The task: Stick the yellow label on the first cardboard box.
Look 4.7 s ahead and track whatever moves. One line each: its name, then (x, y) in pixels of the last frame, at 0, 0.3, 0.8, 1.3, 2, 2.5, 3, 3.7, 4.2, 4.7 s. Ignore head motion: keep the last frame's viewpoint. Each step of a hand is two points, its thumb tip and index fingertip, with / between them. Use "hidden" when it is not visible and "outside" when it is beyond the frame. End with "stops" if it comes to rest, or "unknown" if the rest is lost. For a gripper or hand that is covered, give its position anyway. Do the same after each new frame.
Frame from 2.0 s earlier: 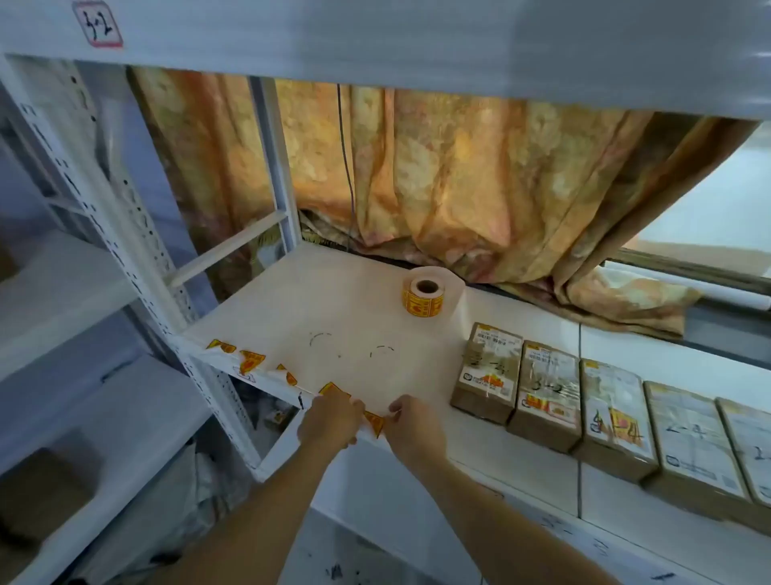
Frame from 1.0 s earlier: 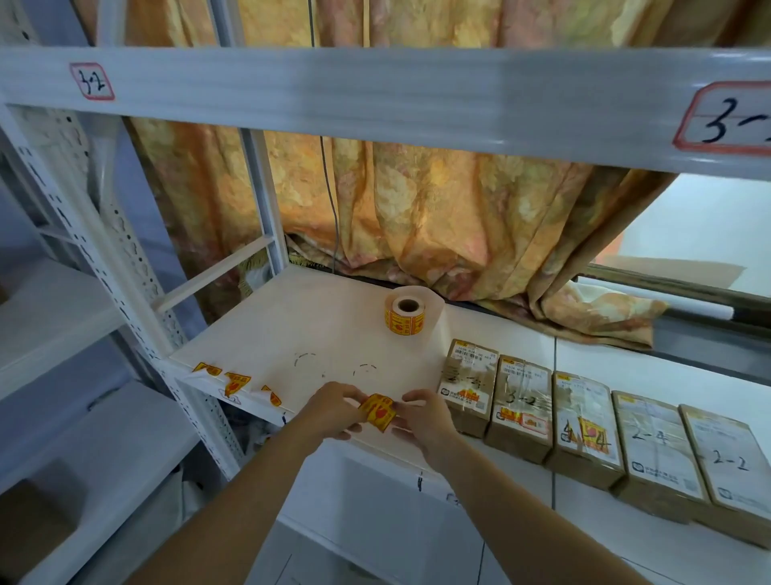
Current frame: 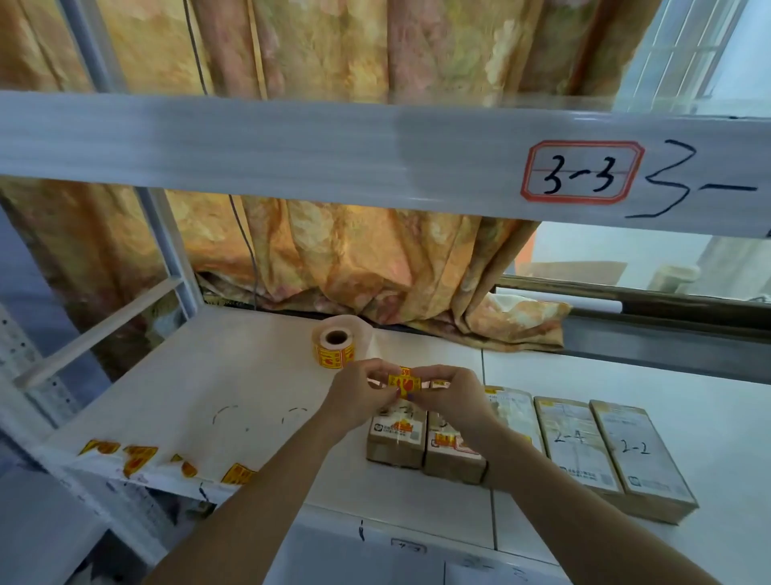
yellow label: (405, 381) (402, 402) (400, 411) stops
left hand: (400, 390)/(404, 373) (397, 402)/(400, 386) (397, 408)/(401, 392) (401, 410)/(404, 394) (391, 416)/(390, 391) (388, 415)/(387, 394) (379, 409)/(384, 385) (409, 429)/(399, 385) (392, 443)/(385, 401) (337, 451)/(327, 420)
right hand: (401, 395)/(408, 378) (394, 413)/(401, 395) (401, 415)/(401, 404) (401, 418)/(397, 407) (399, 422)/(398, 406) (406, 420)/(408, 409) (414, 412)/(425, 384) (429, 422)/(440, 389) (415, 442)/(424, 408) (370, 448)/(367, 435)

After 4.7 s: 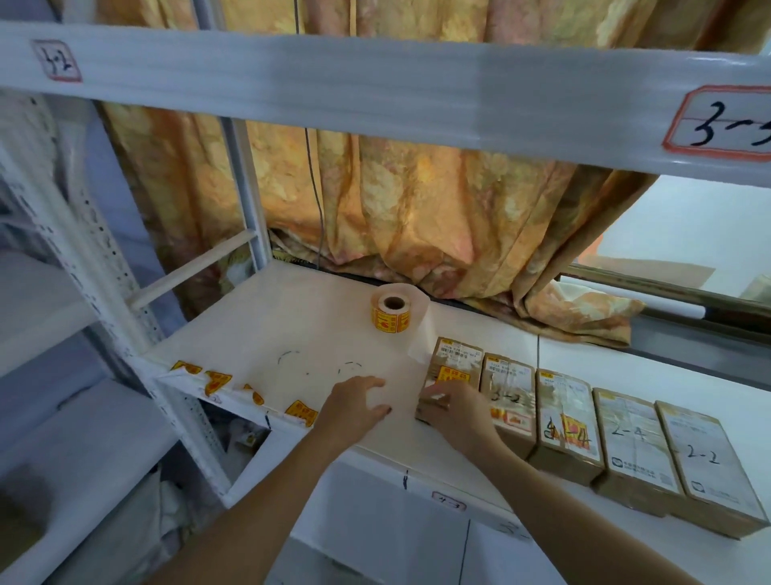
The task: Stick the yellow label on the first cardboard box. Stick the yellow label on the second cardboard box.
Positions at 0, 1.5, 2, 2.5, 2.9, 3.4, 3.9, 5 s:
yellow label: (302, 413) (302, 416) (329, 405) (356, 394) (422, 389) (477, 423) (484, 418) (492, 357)
small cardboard box: (451, 381) (451, 381) (451, 381) (451, 381) (451, 381) (451, 381) (451, 381) (463, 323)
left hand: (392, 403)/(384, 375) (297, 400)/(300, 399) (312, 402)/(315, 402) (345, 386)/(353, 382) (414, 385)/(417, 380) (470, 414)/(475, 411) (474, 408)/(480, 404) (484, 348)/(489, 345)
right hand: (423, 406)/(421, 394) (342, 420)/(310, 413) (351, 414)/(322, 408) (390, 410)/(364, 411) (432, 406)/(417, 404) (482, 434)/(482, 425) (484, 418)/(483, 408) (492, 357)/(492, 352)

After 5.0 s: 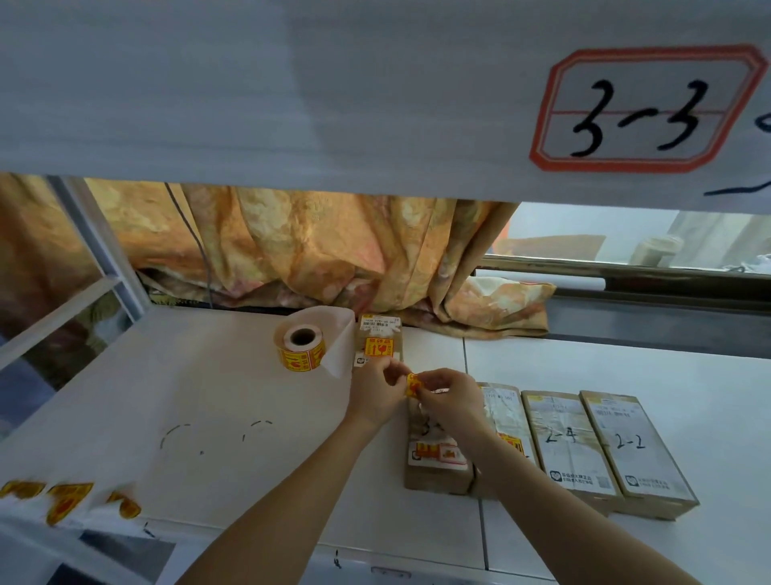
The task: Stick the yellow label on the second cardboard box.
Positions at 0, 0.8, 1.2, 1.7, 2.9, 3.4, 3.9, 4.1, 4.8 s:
yellow label: (413, 385) (437, 421) (438, 424) (438, 431) stops
left hand: (404, 376)/(409, 371) (422, 411)/(427, 405) (422, 412)/(424, 406) (425, 418)/(428, 409) (423, 432)/(422, 403) (420, 429)/(421, 402) (420, 431)/(421, 400) (410, 442)/(404, 404) (412, 489)/(424, 434)
right hand: (413, 385)/(413, 379) (448, 427)/(444, 413) (448, 430)/(444, 413) (445, 434)/(442, 416) (447, 436)/(447, 404) (446, 444)/(445, 427) (442, 453)/(447, 436) (441, 469)/(445, 444) (456, 496)/(447, 470)

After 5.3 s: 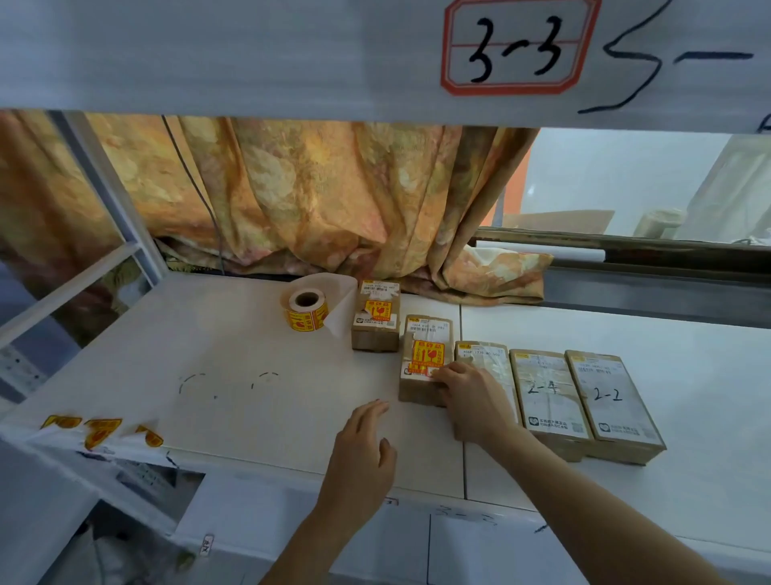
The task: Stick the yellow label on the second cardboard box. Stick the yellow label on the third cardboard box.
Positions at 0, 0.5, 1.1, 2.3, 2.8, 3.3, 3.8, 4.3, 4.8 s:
yellow label: (428, 353) (424, 324) (425, 316) stops
yellow label: (149, 437) (149, 437) (149, 437) (149, 437) (133, 437) (134, 412) (291, 383) (434, 382) (483, 384)
cardboard box marked 3-2: (426, 359) (422, 331) (424, 323) stops
left hand: (385, 435)/(390, 397) (384, 437)/(386, 406) (388, 421)/(395, 401) (110, 453)/(113, 438) (99, 452)/(99, 438) (93, 402)/(118, 414) (275, 385)/(263, 388) (420, 389)/(424, 379) (485, 389)/(482, 366)
right hand: (443, 384)/(430, 371) (442, 352)/(428, 343) (425, 355)/(417, 328) (163, 455)/(164, 446) (145, 433)/(153, 440) (136, 416)/(143, 416) (300, 398)/(301, 396) (461, 403)/(444, 393) (501, 394)/(495, 387)

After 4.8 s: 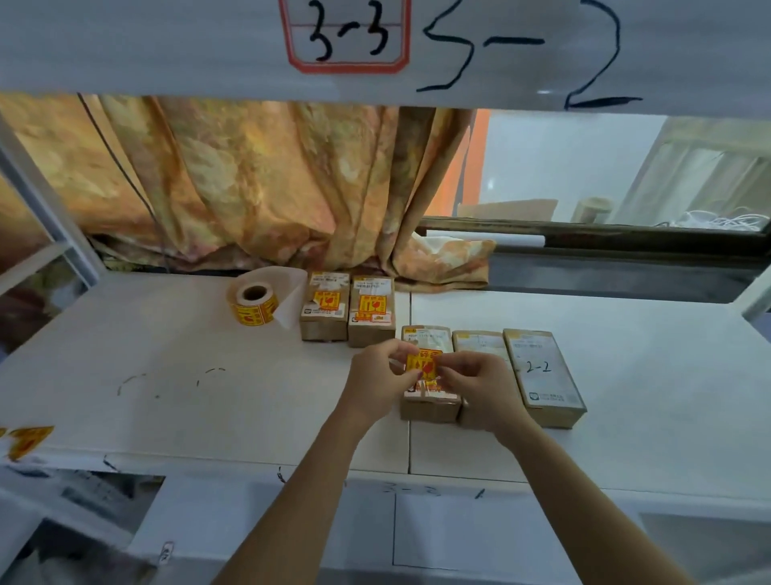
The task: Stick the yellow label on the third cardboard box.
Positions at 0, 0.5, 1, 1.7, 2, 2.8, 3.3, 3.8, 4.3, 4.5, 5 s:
yellow label: (423, 364) (429, 374) (428, 376) (431, 379) (428, 379) (428, 380) (428, 379) (428, 379) (430, 368) (427, 356) (422, 334)
cardboard box marked 4-4: (429, 374) (429, 374) (429, 374) (429, 374) (429, 374) (429, 374) (429, 374) (429, 374) (430, 363) (426, 352) (423, 330)
left hand: (421, 368)/(419, 347) (428, 375)/(423, 350) (430, 376)/(424, 351) (431, 375)/(430, 354) (416, 377)/(417, 357) (411, 376)/(416, 360) (410, 377)/(413, 361) (411, 377)/(414, 361) (415, 379)/(415, 361) (417, 381)/(424, 360) (416, 370)/(422, 337)
right hand: (437, 372)/(431, 365) (434, 379)/(434, 359) (437, 378)/(432, 363) (434, 376)/(423, 366) (437, 379)/(434, 371) (440, 379)/(437, 365) (414, 405)/(435, 368) (424, 401)/(434, 368) (426, 391)/(435, 367) (418, 379)/(431, 356) (419, 351)/(431, 337)

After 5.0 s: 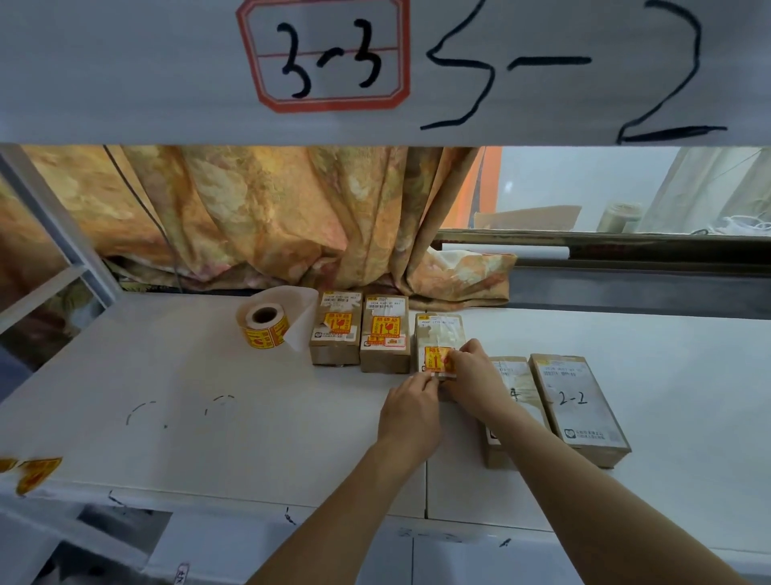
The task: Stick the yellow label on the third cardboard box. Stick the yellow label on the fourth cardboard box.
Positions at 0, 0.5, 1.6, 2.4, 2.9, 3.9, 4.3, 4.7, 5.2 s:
yellow label: (37, 473) (37, 473) (37, 473) (37, 473) (35, 470) (77, 422) (153, 391) (217, 383) (311, 390)
left hand: (432, 402)/(439, 365) (433, 394)/(434, 351) (316, 411)/(298, 370) (35, 503)/(25, 470) (35, 499)/(29, 472) (58, 445)/(60, 428) (127, 414)/(143, 397) (188, 392)/(197, 370) (296, 394)/(286, 387)
right hand: (435, 379)/(448, 363) (449, 361)/(451, 350) (332, 416)/(338, 367) (115, 485)/(119, 434) (104, 496)/(114, 451) (112, 445)/(115, 449) (139, 405)/(128, 408) (212, 401)/(200, 405) (310, 403)/(327, 385)

